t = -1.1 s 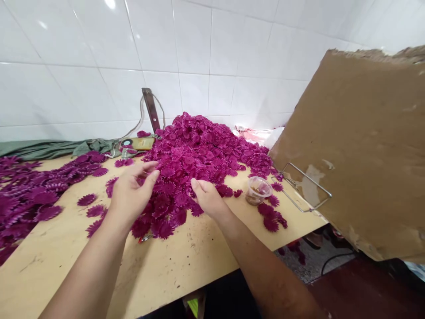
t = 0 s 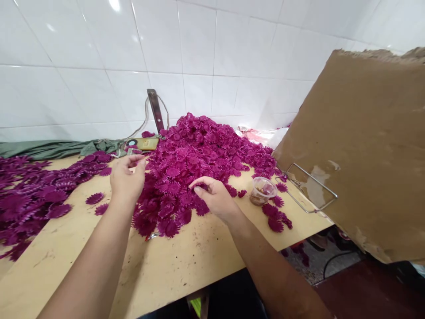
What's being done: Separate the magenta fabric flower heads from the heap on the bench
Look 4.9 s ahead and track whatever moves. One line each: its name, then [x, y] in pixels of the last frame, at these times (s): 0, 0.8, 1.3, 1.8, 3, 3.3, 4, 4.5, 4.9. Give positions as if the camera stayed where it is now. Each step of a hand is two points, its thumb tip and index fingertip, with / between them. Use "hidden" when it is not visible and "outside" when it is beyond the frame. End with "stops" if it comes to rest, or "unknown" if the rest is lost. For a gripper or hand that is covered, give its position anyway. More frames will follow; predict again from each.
left hand: [146, 162]/[148, 161] [189, 186]/[187, 189] [148, 171]/[149, 167] [198, 199]/[199, 186] [195, 192]/[195, 185] [197, 194]/[200, 193] [161, 171]/[164, 166] [198, 193]/[200, 186] [193, 195]/[200, 199]
right hand: [195, 189]/[191, 189] [186, 198]/[195, 204] [196, 196]/[194, 197] [193, 183]/[193, 199] [197, 185]/[200, 200] [195, 190]/[195, 202] [199, 194]/[201, 199] [197, 182]/[197, 198] [192, 189]/[197, 204]

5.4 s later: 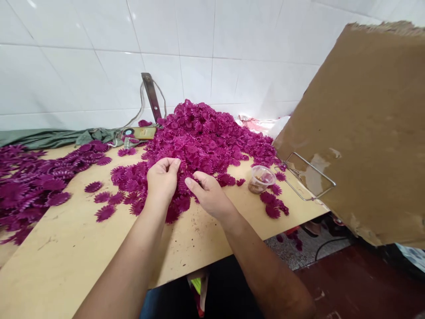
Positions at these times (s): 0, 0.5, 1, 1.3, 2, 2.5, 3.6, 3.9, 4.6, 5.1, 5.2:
left hand: [173, 157]/[174, 163] [157, 152]/[159, 168] [176, 171]/[181, 173] [176, 168]/[175, 177] [194, 179]/[196, 179] [159, 161]/[160, 155] [166, 165]/[166, 156] [196, 183]/[196, 177] [181, 162]/[176, 165] [161, 168]/[162, 160] [175, 172]/[175, 167]
right hand: [184, 184]/[196, 194] [200, 178]/[203, 185] [195, 172]/[202, 182] [188, 181]/[192, 186] [191, 173]/[198, 186] [197, 182]/[199, 184] [198, 187]/[198, 184] [198, 176]/[200, 183] [190, 188]/[190, 184] [201, 183]/[205, 190] [201, 179]/[209, 191]

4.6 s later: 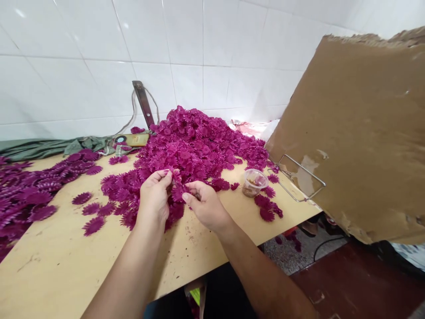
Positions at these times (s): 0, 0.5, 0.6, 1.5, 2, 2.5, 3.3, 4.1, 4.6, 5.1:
left hand: [173, 170]/[167, 172] [152, 176]/[154, 168] [166, 180]/[167, 175] unknown
right hand: [182, 196]/[182, 191] [193, 190]/[197, 197] [193, 186]/[201, 197] [194, 193]/[196, 191] [196, 182]/[203, 196] [193, 183]/[199, 199] [188, 201]/[195, 202] [189, 188]/[193, 201] [183, 198]/[187, 202] [196, 202]/[200, 207]

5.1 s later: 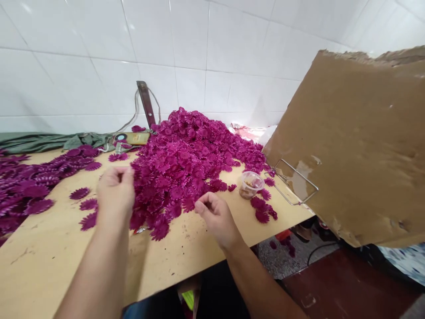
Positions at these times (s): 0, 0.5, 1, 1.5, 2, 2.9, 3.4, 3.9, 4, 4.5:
small bunch of magenta fabric flower heads: [264, 210] [264, 210] [263, 202] [262, 197] [264, 169] hidden hidden hidden hidden hidden
magenta fabric flower head: hidden [173, 187] [162, 189] [158, 190] [162, 195] [181, 192] [178, 188] hidden hidden hidden
left hand: [142, 171]/[140, 173] [163, 183]/[172, 186] [176, 190]/[164, 195] [165, 185]/[154, 195] [170, 199]/[158, 196] [182, 189]/[171, 206] [172, 173]/[164, 192] [168, 181]/[168, 172] [176, 185]/[178, 178] [198, 187]/[196, 181]
right hand: [194, 200]/[198, 204] [181, 189]/[182, 175] [228, 197]/[227, 185] [267, 202]/[265, 203] [265, 174]/[261, 170] [183, 189]/[192, 192] [188, 187]/[192, 183] [196, 188]/[198, 176] [195, 188]/[198, 178] [192, 183]/[199, 179]

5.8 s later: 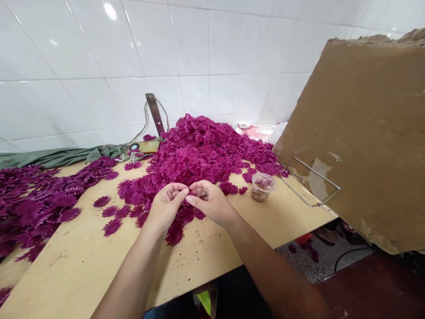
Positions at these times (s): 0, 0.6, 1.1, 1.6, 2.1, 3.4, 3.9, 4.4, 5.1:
handful of magenta fabric flower heads: hidden [186, 199] [186, 199] [185, 192] [186, 171] hidden hidden hidden hidden
left hand: [194, 189]/[187, 189] [171, 188]/[165, 188] [178, 193]/[171, 186] [177, 197]/[159, 176] [192, 177]/[193, 168] [78, 209]/[85, 205] [139, 170]/[161, 174] [166, 188]/[200, 191] [78, 210]/[87, 210]
right hand: [185, 198]/[188, 192] [210, 171]/[212, 172] [208, 172]/[208, 174] [193, 198]/[213, 166] [185, 198]/[192, 163] unknown

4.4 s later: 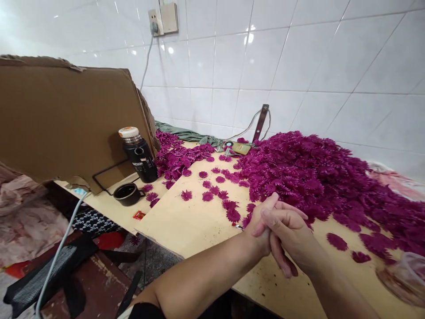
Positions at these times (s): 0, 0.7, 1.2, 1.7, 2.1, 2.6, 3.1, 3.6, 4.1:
magenta fabric flower head: hidden [274, 220] [275, 218] outside [411, 264] [423, 270] outside [322, 221] [283, 198]
left hand: [272, 194]/[305, 218] [193, 172]/[195, 175] [271, 223]/[284, 216] [274, 266]/[271, 263] [269, 253]/[265, 244] [275, 253]/[267, 244] [278, 253]/[271, 250] [322, 232]/[310, 224] [288, 201]/[278, 203]
right hand: [259, 209]/[245, 230] [264, 213]/[258, 210] [277, 202]/[275, 212] outside [423, 281]/[402, 269] outside/[418, 273] outside [325, 212]/[325, 216] [280, 203]/[281, 192]

